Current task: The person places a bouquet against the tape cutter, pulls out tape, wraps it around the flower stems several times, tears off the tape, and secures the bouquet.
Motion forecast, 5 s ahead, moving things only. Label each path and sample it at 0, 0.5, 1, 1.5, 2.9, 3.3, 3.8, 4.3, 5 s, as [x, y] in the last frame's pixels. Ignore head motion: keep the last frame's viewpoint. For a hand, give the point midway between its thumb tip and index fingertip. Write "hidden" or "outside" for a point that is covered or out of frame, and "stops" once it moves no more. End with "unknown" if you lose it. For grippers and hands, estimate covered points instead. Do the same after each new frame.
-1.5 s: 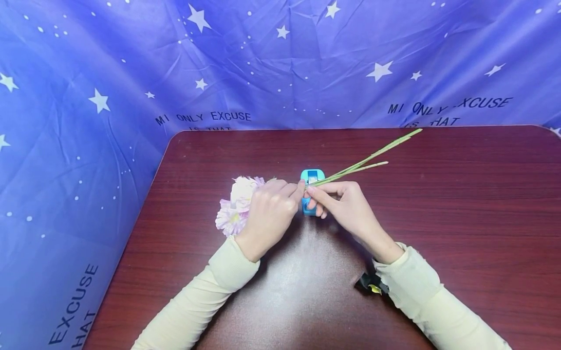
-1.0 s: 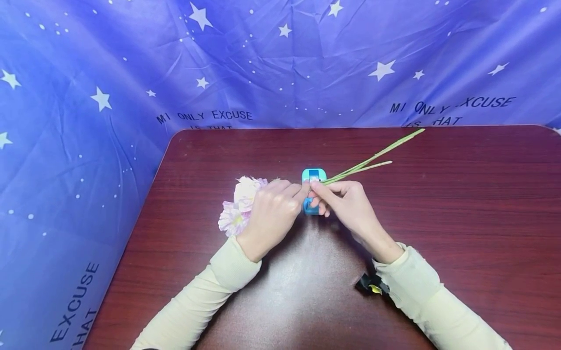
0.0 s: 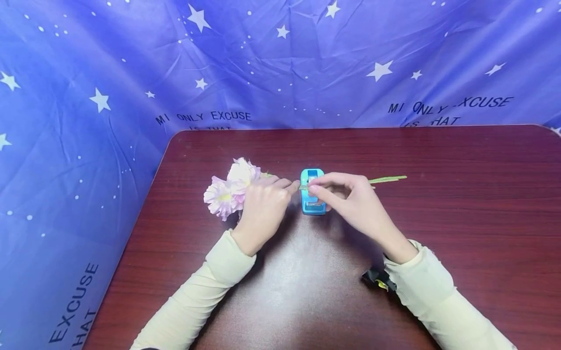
bouquet of pink and white flowers: [295, 187] [296, 189] [296, 185] [297, 184] [311, 168] [315, 167] [320, 167] [329, 169] [355, 170]
left hand: [300, 185] [300, 187] [302, 184] [306, 178] [349, 227] [347, 227] [350, 229] [355, 231] [374, 234]
right hand: [318, 189] [320, 194] [319, 199] [317, 201] [323, 184] [325, 182] [329, 180] [336, 182] [361, 185]

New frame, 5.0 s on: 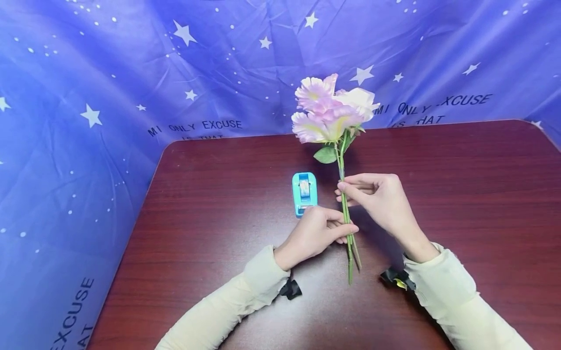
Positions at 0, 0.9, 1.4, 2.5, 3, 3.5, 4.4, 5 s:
bouquet of pink and white flowers: [341, 171] [363, 171] [375, 170] [407, 172] [412, 176] [415, 180] [417, 184] [418, 187]
left hand: [363, 233] [381, 234] [390, 233] [422, 236] [428, 239] [434, 241] [439, 244] [442, 247]
right hand: [347, 186] [368, 184] [379, 185] [413, 187] [418, 188] [420, 192] [423, 199] [426, 201]

